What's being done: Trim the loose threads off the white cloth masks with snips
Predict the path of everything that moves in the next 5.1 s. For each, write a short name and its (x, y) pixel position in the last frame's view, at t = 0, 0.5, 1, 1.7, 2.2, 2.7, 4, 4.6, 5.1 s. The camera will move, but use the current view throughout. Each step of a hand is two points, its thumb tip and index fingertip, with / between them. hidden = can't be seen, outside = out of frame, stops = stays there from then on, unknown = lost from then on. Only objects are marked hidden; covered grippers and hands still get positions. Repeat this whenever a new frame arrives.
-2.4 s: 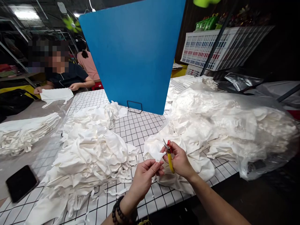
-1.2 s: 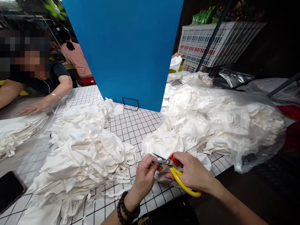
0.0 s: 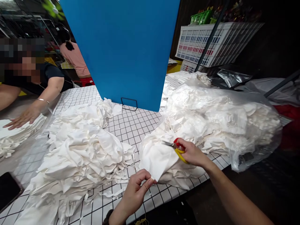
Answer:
red and yellow handled snips: (177, 148) (171, 133) (180, 169) (186, 160) (169, 155) (174, 157) (176, 170) (179, 169) (188, 146)
white cloth mask: (158, 157) (155, 149) (153, 153) (153, 149) (152, 148) (152, 148) (151, 150) (151, 150) (88, 143)
left hand: (154, 177)/(156, 184) (142, 165)/(142, 172) (168, 154)/(179, 168) (160, 157)/(160, 159) (154, 159)/(159, 164) (155, 158)/(160, 160) (159, 164)/(163, 170) (156, 162)/(160, 166) (63, 125)/(68, 127)
right hand: (178, 150)/(177, 148) (171, 134)/(169, 132) (183, 167)/(183, 170) (175, 160)/(174, 153) (160, 155)/(164, 152) (164, 161)/(169, 157) (172, 173)/(178, 169) (170, 174)/(178, 169) (181, 146)/(184, 143)

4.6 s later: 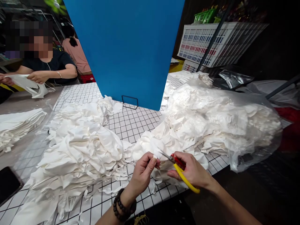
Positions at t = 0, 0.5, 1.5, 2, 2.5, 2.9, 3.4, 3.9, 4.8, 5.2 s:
red and yellow handled snips: (179, 168) (187, 146) (169, 136) (201, 130) (184, 89) (198, 134) (197, 154) (183, 167) (186, 176) (187, 176)
white cloth mask: (151, 149) (88, 140) (93, 138) hidden hidden hidden hidden hidden hidden hidden
white cloth mask: hidden (159, 142) (157, 142) (173, 141) (158, 112) (172, 153) (172, 153) (170, 152) (172, 151) (172, 151)
left hand: (156, 160)/(160, 165) (63, 121)/(69, 123) (144, 150)/(145, 151) (156, 154)/(156, 143) (146, 141)/(145, 144) (157, 162)/(160, 169) (166, 168)/(169, 173) (172, 163)/(174, 168) (170, 165)/(174, 169) (171, 164)/(173, 173)
right hand: (169, 173)/(178, 168) (181, 145)/(184, 143) (166, 137)/(166, 132) (189, 133)/(194, 132) (169, 93)/(176, 93) (188, 136)/(194, 135) (187, 153)/(188, 145) (174, 167)/(176, 162) (181, 179)/(187, 172) (182, 178)/(188, 176)

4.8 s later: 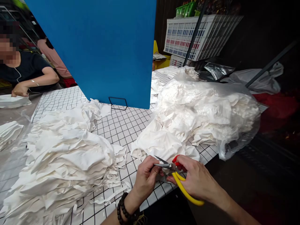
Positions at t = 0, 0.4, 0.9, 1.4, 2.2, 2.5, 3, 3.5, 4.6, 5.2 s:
red and yellow handled snips: (177, 173) (177, 173) (176, 172) (166, 146) (192, 111) (213, 104) (182, 95) (158, 153) (161, 166) (164, 168)
white cloth mask: (162, 150) (162, 149) (162, 150) (157, 163) (165, 149) (169, 145) (163, 154) (150, 177) (139, 156) (141, 156)
left hand: (160, 165)/(164, 169) (160, 164)/(163, 172) (160, 165)/(162, 172) (148, 161)/(151, 170) (165, 148)/(165, 137) (162, 142)/(163, 142) (163, 174)/(170, 186) (144, 154)/(149, 159) (143, 163)/(147, 171) (146, 166)/(151, 173)
right hand: (171, 177)/(177, 169) (173, 175)/(179, 173) (172, 176)/(180, 175) (165, 148)/(165, 143) (175, 116)/(182, 115) (189, 108)/(200, 107) (167, 102)/(173, 94) (151, 162)/(153, 153) (155, 176)/(163, 165) (158, 174)/(169, 170)

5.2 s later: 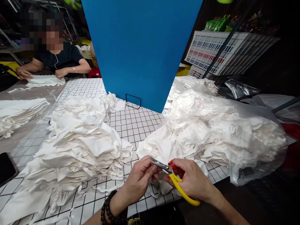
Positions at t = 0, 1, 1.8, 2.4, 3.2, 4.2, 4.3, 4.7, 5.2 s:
red and yellow handled snips: (173, 174) (178, 152) (216, 118) (221, 29) (191, 159) (184, 178) (183, 178) (180, 179) (180, 179)
white cloth mask: (159, 155) hidden (89, 135) hidden hidden hidden hidden hidden hidden
white cloth mask: hidden (158, 146) (186, 134) (174, 93) (170, 165) (168, 160) stops
right hand: (166, 178)/(178, 177) (172, 154)/(175, 149) (196, 118)/(204, 117) (192, 26)/(200, 38) (181, 158)/(184, 152) (177, 183)/(184, 175) (175, 183)/(182, 176) (175, 183)/(180, 178) (175, 182)/(182, 179)

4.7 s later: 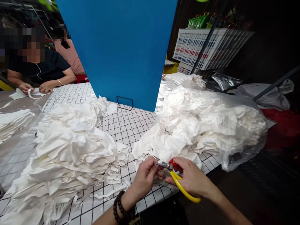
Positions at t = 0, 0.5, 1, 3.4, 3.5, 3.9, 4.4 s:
red and yellow handled snips: (175, 173) (175, 174) (183, 165) (195, 141) (183, 157) (163, 160) (168, 172)
white cloth mask: (162, 156) (162, 157) (163, 159) (166, 153) (163, 157) (157, 151) (161, 152)
left hand: (160, 164)/(162, 171) (161, 165)/(163, 172) (163, 164)/(167, 171) (142, 167)/(147, 172) (146, 168)/(151, 171) (150, 165)/(153, 169) (151, 161)/(154, 165)
right hand: (170, 178)/(174, 172) (170, 177)/(176, 174) (173, 161)/(175, 169) (191, 146)/(195, 143) (174, 156)/(175, 150) (153, 163)/(157, 160) (161, 181)/(169, 170)

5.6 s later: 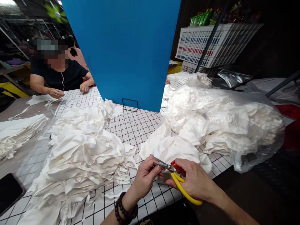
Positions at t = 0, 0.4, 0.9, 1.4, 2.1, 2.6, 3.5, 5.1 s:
red and yellow handled snips: (175, 174) (180, 169) hidden hidden (167, 138) (165, 125) (160, 133) (151, 135)
white cloth mask: (169, 153) (168, 151) (62, 148) (78, 141) hidden hidden hidden hidden
white cloth mask: hidden hidden (153, 143) (153, 143) (156, 139) (152, 143) (146, 148) (137, 141)
left hand: (161, 166)/(165, 171) (157, 159)/(160, 165) (7, 137)/(27, 138) (110, 151)/(107, 141) (147, 144)/(146, 146) (144, 143)/(144, 140) (132, 142)/(131, 139) (128, 127)/(127, 124)
right hand: (169, 183)/(178, 176) (173, 173)/(182, 171) unknown

